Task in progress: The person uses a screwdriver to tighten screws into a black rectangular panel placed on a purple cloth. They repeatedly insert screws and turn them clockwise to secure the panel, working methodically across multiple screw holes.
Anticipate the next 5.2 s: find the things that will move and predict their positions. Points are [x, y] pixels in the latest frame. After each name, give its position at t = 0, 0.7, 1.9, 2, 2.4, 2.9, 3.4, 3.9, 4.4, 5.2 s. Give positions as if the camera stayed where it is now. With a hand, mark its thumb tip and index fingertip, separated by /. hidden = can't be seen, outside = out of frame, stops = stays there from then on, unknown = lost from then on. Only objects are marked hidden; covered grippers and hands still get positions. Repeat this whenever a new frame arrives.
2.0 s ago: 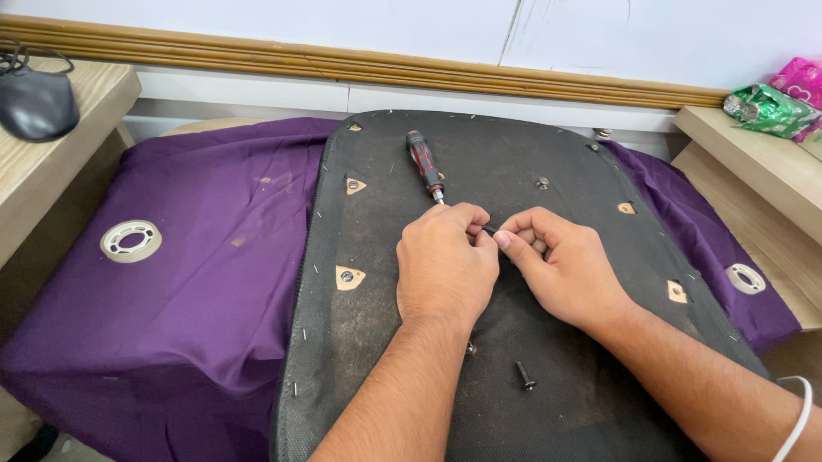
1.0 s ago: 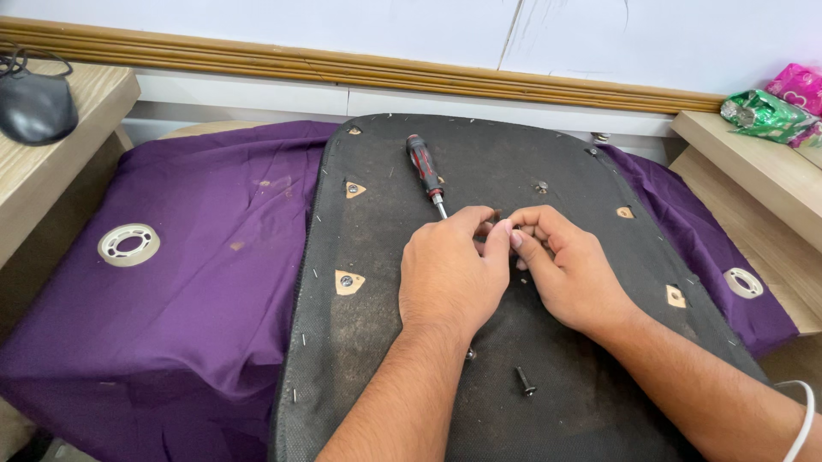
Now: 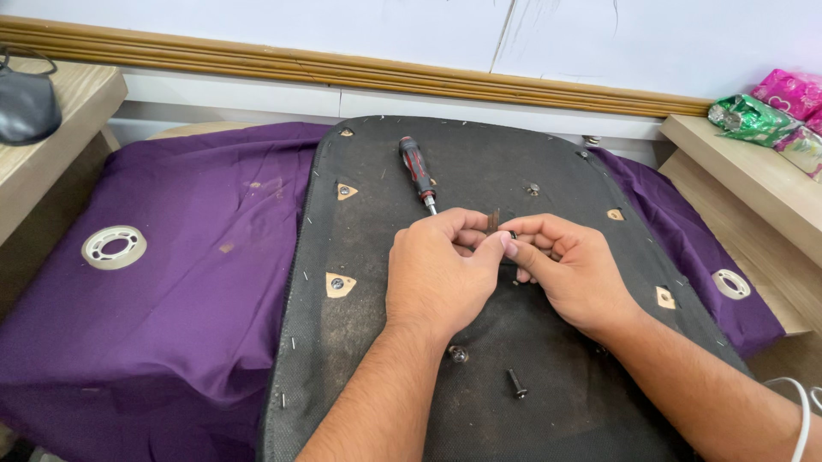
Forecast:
red and black screwdriver: [425, 189] [425, 189] [425, 189] [425, 189] [425, 189] [425, 189] [425, 189] [425, 189] [425, 189] [451, 192]
black screw with flat metal plate: [497, 227] [500, 229] [502, 235] [502, 236] [521, 228] [498, 232] [502, 231] [502, 234] stops
left hand: [502, 240]/[492, 228] [506, 245]/[496, 232] [506, 253]/[496, 229] [507, 255]/[496, 229] [506, 259]/[473, 221] [487, 244]/[479, 247] [485, 261]/[472, 244] [489, 269]/[475, 254] [467, 247]/[441, 221] [463, 233]/[454, 224]
right hand: [508, 247]/[498, 235] [516, 239]/[499, 266] [518, 237]/[515, 272] [516, 236]/[516, 273] [538, 225]/[514, 245] [511, 251]/[498, 239] [514, 250]/[513, 236] [514, 255]/[513, 240] [514, 258]/[513, 242] [513, 255]/[509, 236]

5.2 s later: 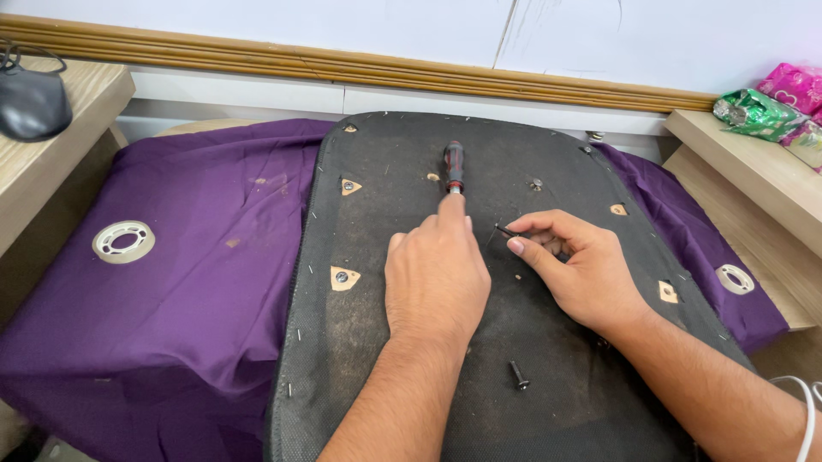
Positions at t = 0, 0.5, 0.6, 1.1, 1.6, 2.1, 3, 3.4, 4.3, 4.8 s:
red and black screwdriver: [455, 184] [488, 193] [487, 193] [518, 206] [533, 198] [528, 199] [513, 219] [521, 218] [563, 196] [550, 202]
black screw with flat metal plate: [501, 230] [505, 221] [505, 217] [495, 218] [494, 217] [499, 218] [491, 218] [481, 205] [484, 213] [484, 214]
left hand: [466, 225]/[458, 216] [482, 251]/[484, 234] [480, 252]/[483, 236] [530, 291]/[529, 273] [484, 252]/[477, 230] [489, 219]/[480, 217] [486, 218]/[477, 221] [470, 211]/[466, 210] [468, 216]/[463, 224] [464, 217]/[465, 221]
right hand: [516, 247]/[513, 228] [523, 235]/[515, 222] [522, 233]/[517, 222] [532, 232]/[534, 203] [552, 214]/[547, 207] [536, 213]/[540, 211] [525, 249]/[518, 214] [532, 249]/[529, 206] [561, 232]/[577, 180] [554, 239]/[564, 189]

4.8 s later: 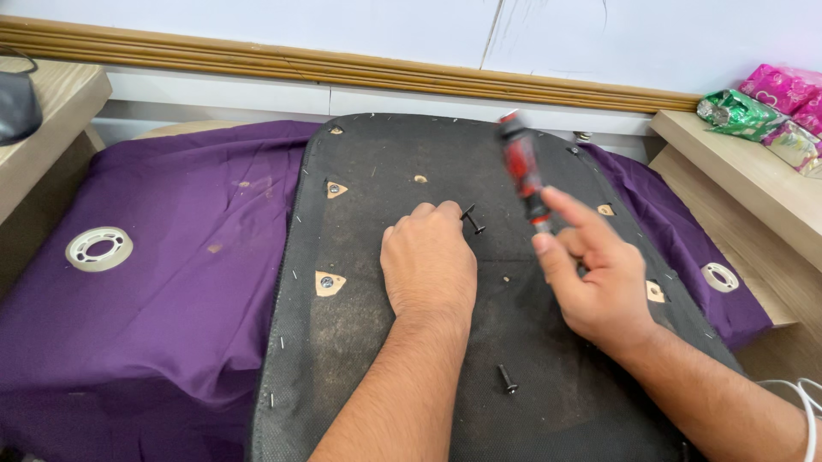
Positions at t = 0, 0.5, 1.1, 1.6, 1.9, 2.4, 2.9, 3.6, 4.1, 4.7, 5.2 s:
red and black screwdriver: [536, 207] [506, 227] [549, 203] [505, 232] [537, 209] [520, 220] [502, 237] [501, 235] [531, 210] stops
left hand: [450, 222]/[452, 226] [446, 229]/[450, 231] [448, 227]/[450, 229] [451, 225]/[453, 228] [450, 231]/[453, 231] [450, 238]/[451, 227] [452, 240]/[453, 227] [450, 240]/[451, 229] [447, 237]/[447, 225] [449, 236]/[447, 224] [466, 230]/[457, 226]
right hand: [541, 244]/[550, 194] [521, 258]/[517, 215] [547, 243]/[560, 192] [518, 269]/[512, 223] [541, 248]/[549, 200] [531, 256]/[531, 210] [518, 271]/[513, 225] [516, 274]/[511, 225] [545, 232]/[536, 201] [548, 234]/[536, 206] [537, 242]/[545, 212]

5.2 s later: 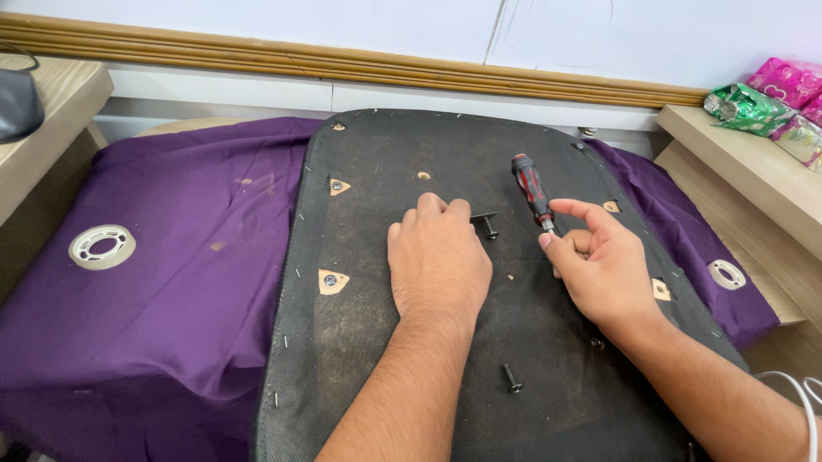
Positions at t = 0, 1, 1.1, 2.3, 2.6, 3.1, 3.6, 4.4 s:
red and black screwdriver: [542, 212] [471, 198] stops
black screw with flat metal plate: [487, 221] [516, 219] [518, 223] [526, 222] [527, 222] [528, 223] [527, 228] [519, 219]
left hand: [469, 229]/[460, 224] [495, 222]/[488, 226] [499, 223]/[491, 226] [518, 237]/[501, 232] [532, 245]/[513, 228] [519, 232]/[515, 227] [520, 238]/[518, 237] [512, 226]/[509, 221]
right hand: [542, 240]/[550, 211] [533, 247]/[527, 211] [532, 248]/[526, 216] [534, 242]/[529, 227] [536, 241]/[532, 225] [531, 246]/[515, 237] [529, 245]/[515, 247] [523, 234]/[511, 233]

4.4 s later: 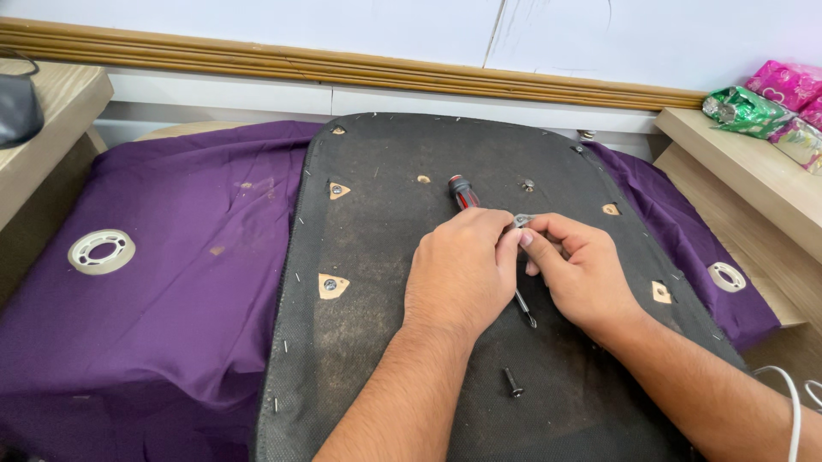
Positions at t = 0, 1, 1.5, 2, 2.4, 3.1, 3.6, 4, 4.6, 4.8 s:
black screw with flat metal plate: [520, 222] [519, 218] [516, 220] [508, 220] stops
left hand: [513, 229]/[509, 224] [501, 228]/[493, 233] [500, 240]/[490, 248] [489, 248]/[489, 246] [493, 239]/[483, 246] [485, 240]/[486, 239] [480, 236]/[479, 236] [493, 232]/[493, 237] [493, 233]/[490, 240] [499, 235]/[492, 240]
right hand: [523, 237]/[511, 236] [542, 223]/[524, 250] [533, 224]/[536, 246] [514, 231]/[513, 254] [509, 231]/[508, 242] [516, 218]/[517, 242] [521, 217]/[503, 240] [519, 223]/[501, 255] [514, 236]/[501, 251] [516, 229]/[505, 254]

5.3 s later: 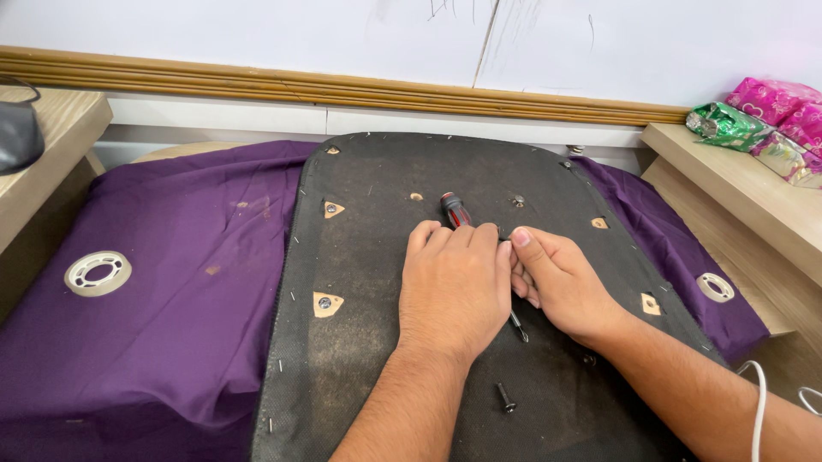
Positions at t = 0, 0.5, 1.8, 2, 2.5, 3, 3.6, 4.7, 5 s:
red and black screwdriver: [461, 219] [461, 219] [461, 219] [461, 219] [461, 219] [461, 219] [461, 219] [449, 223] [434, 214]
left hand: [506, 243]/[490, 255] [492, 246]/[484, 248] [500, 243]/[494, 241] [498, 244]/[494, 241] [493, 251]/[491, 252] [479, 252]/[484, 252] [477, 258]/[473, 258] [475, 265]/[462, 233] [460, 259]/[449, 235]
right hand: [519, 231]/[507, 270] [505, 249]/[495, 262] [506, 247]/[490, 243] [503, 249]/[488, 247] [510, 241]/[505, 268] [511, 243]/[505, 270] [502, 251]/[504, 275] [519, 234]/[510, 223] [506, 232]/[503, 228]

